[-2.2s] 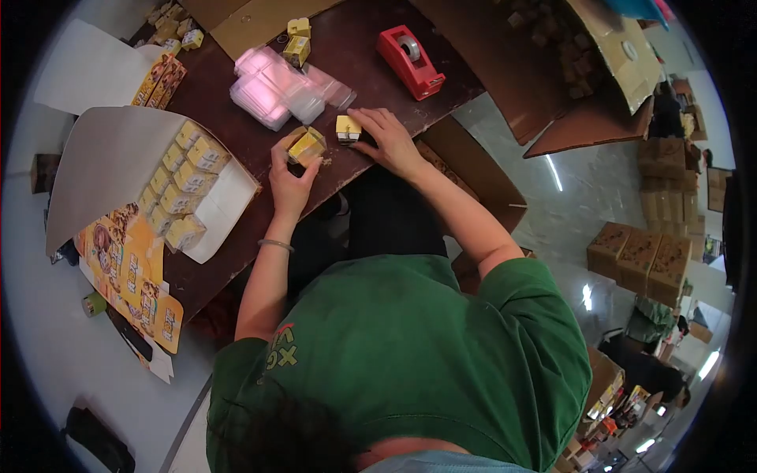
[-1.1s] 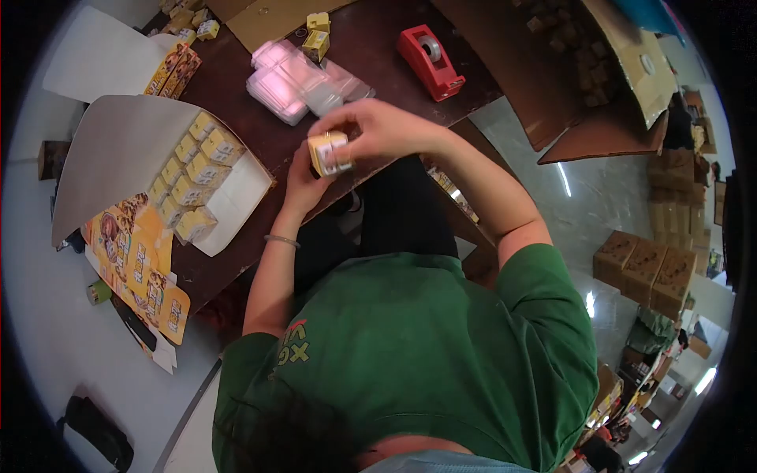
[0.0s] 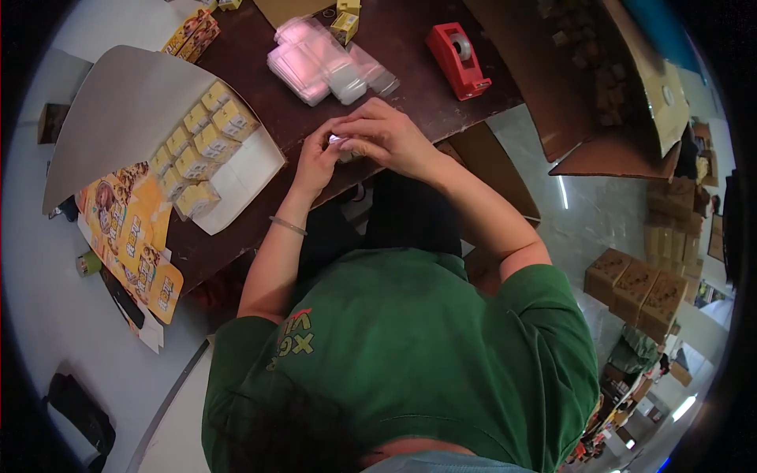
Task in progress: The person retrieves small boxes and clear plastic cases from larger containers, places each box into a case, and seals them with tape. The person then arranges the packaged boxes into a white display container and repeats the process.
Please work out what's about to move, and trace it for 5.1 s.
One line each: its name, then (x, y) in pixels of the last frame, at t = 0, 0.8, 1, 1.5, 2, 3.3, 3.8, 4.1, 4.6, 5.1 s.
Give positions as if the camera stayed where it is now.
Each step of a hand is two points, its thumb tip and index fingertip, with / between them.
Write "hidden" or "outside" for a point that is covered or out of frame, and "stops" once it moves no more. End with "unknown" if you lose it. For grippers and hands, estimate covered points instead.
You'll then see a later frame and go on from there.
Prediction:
clear plastic case with yellow box: (345, 149) (352, 151) (351, 155) (354, 158) (374, 152) (441, 96) (426, 100) (452, 110) (449, 99) (449, 99)
small yellow box: (343, 145) (350, 150) (349, 154) (352, 159) (374, 149) (445, 92) (428, 95) (467, 107) hidden hidden
left hand: (345, 136)/(352, 122) (336, 131)/(352, 128) (338, 133)/(355, 130) (361, 171)/(355, 135) (365, 162)/(362, 136) (460, 98)/(461, 81) (437, 86)/(443, 79) (417, 81)/(431, 76) (468, 103)/(470, 82) (468, 104)/(469, 81)
right hand: (351, 146)/(338, 131) (357, 149)/(346, 123) (356, 158)/(342, 135) (349, 148)/(353, 131) (366, 171)/(367, 123) (481, 96)/(477, 101) (443, 113)/(453, 99) (465, 121)/(481, 91) (486, 78)/(484, 75) (484, 94)/(479, 97)

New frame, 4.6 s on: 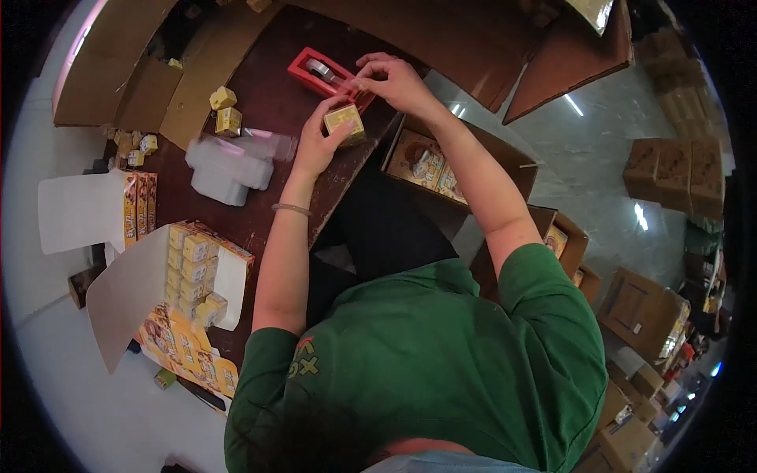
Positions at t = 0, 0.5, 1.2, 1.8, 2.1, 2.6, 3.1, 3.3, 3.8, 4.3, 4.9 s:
clear plastic case with yellow box: (344, 124) (345, 124) (342, 126) (212, 296) stops
clear plastic case: hidden hidden hidden hidden hidden (206, 169) (276, 246) (294, 253) (328, 279) (323, 286) (274, 217)
left hand: (351, 125)/(345, 100) (351, 125)/(345, 99) (332, 120)/(330, 108) (206, 334)/(195, 331) (205, 330)/(188, 331) (250, 256)/(227, 233) (279, 284)/(298, 240) (291, 273)/(305, 240) (322, 274)/(333, 250) (321, 293)/(316, 249) (276, 225)/(254, 198)
right hand: (358, 83)/(358, 79) (368, 98)/(369, 103) (357, 159)/(354, 133) (221, 300)/(195, 292) (203, 257)/(187, 249) (221, 161)/(228, 158) (295, 260)/(291, 252) (303, 258)/(292, 247) (321, 252)/(315, 248) (317, 278)/(307, 270) (288, 236)/(249, 200)

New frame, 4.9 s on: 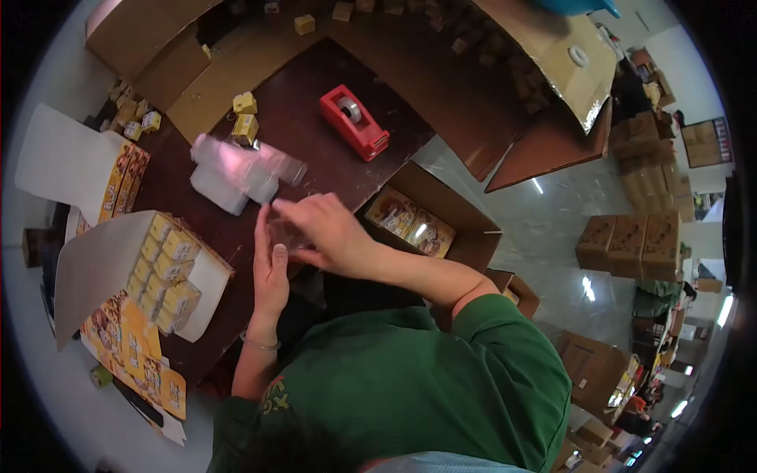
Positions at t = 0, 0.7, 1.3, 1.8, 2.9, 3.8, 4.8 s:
clear plastic case: (287, 231) (310, 237) (322, 253) (267, 223) (267, 252) (258, 283) (269, 271)
small yellow box: hidden (431, 34) (298, 203) (343, 218) (282, 247) (275, 283) (272, 263)
left hand: (287, 239)/(265, 209) (281, 214)/(289, 216) (296, 219)/(304, 193) (221, 223)/(246, 208) (230, 258)/(232, 235) (222, 280)/(224, 259) (240, 263)/(272, 257)
right hand: (296, 252)/(280, 206) (423, 42)/(432, 28) (321, 222)/(292, 180) (348, 219)/(326, 178) (296, 270)/(291, 235) (291, 275)/(280, 263) (297, 274)/(274, 262)

